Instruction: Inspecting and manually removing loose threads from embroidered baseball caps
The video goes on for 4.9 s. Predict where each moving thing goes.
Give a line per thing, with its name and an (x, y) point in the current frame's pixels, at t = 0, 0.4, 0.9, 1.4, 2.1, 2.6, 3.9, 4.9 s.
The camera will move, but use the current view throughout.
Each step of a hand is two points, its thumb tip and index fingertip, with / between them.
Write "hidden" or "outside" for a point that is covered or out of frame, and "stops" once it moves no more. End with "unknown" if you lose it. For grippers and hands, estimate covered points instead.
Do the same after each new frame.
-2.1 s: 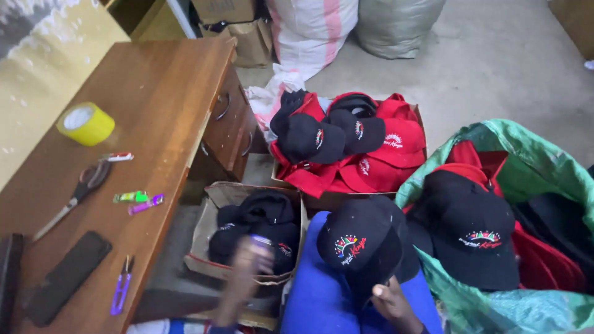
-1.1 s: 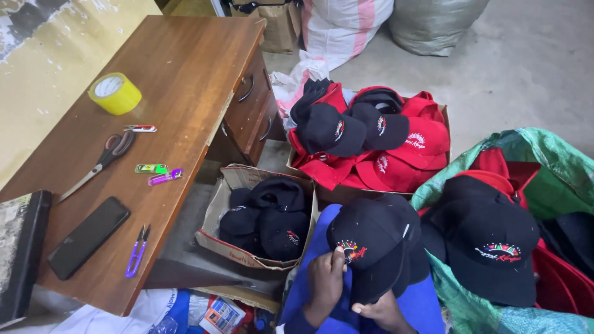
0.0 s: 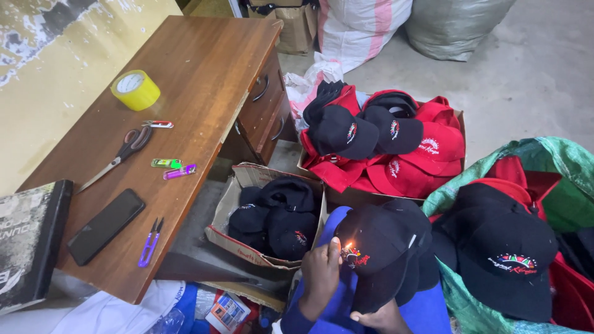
black embroidered baseball cap: (376, 254) (380, 252) (382, 251) (383, 252) (382, 250) (383, 250) (376, 240) (292, 215)
black embroidered baseball cap: (423, 243) (423, 243) (423, 243) (423, 243) (423, 243) (423, 243) (423, 243) (406, 249)
blue lighter: (340, 254) (339, 254) (341, 251) (342, 252) (344, 253) hidden (366, 267) (367, 215)
left hand: (336, 242)/(339, 264) (334, 240)/(337, 264) (337, 240)/(338, 261) (343, 240)/(343, 261) (341, 244)/(341, 264) (345, 244)/(344, 268) (367, 268)/(373, 281) (375, 225)/(369, 211)
right hand: (352, 315)/(367, 269) (360, 313)/(372, 272) (370, 307)/(384, 268) (371, 308)/(383, 268) (374, 306)/(384, 269) (379, 304)/(387, 267) (382, 307)/(381, 293) (417, 281)/(434, 281)

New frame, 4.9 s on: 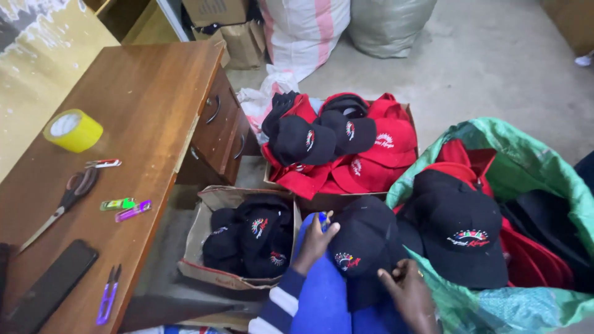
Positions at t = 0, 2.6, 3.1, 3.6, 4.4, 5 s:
black embroidered baseball cap: (364, 247) hidden (328, 262) (320, 262) (327, 263) (325, 263)
blue lighter: (323, 221) (121, 256) stops
purple thread snips: (108, 296) hidden (98, 307) (309, 279) (312, 282) (315, 282)
left hand: (336, 228)/(330, 215) (124, 264)/(111, 255) (236, 275)/(229, 264) (312, 292)/(309, 274) stops

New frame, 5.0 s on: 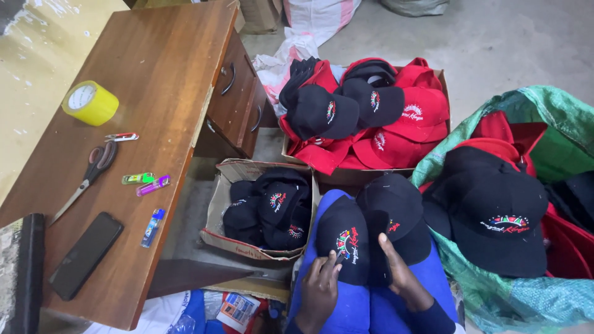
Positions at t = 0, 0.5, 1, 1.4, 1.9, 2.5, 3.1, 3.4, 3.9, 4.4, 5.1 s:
right hand: (383, 235)/(366, 229) (383, 236)/(367, 229) (384, 238)/(368, 235) (381, 248)/(371, 229) (376, 255)/(373, 228) (385, 242)/(367, 236) stops

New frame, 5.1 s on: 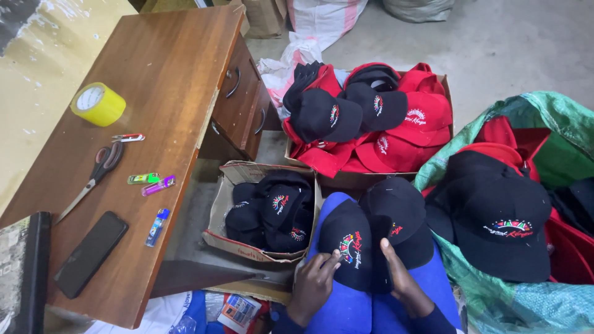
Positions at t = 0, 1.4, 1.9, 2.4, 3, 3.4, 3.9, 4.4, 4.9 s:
left hand: (334, 265)/(338, 252) (338, 279)/(341, 262) (338, 276)/(337, 260) (337, 277)/(335, 262) (333, 275)/(332, 261) (333, 274)/(334, 259) stops
right hand: (385, 241)/(373, 238) (376, 258)/(376, 232) (387, 237)/(369, 232) stops

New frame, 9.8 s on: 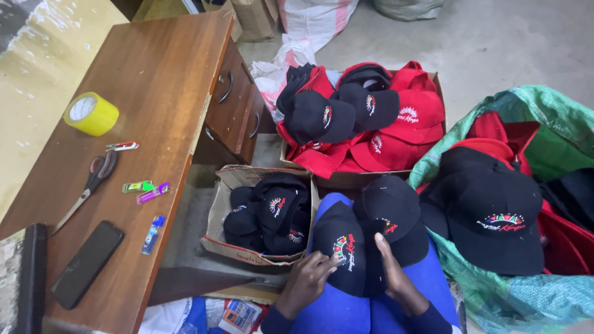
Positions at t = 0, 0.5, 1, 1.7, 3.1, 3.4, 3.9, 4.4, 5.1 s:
purple thread snips: (337, 263) (339, 260) (342, 263) (342, 262) (343, 265) (325, 267) (330, 261) stops
right hand: (382, 237)/(374, 233) (384, 236)/(376, 231) (377, 246)/(360, 239) (369, 253)/(358, 242) (380, 260)/(364, 248) (376, 255)/(361, 238) (374, 250)/(361, 235) (377, 248)/(363, 242) (372, 249)/(361, 232)

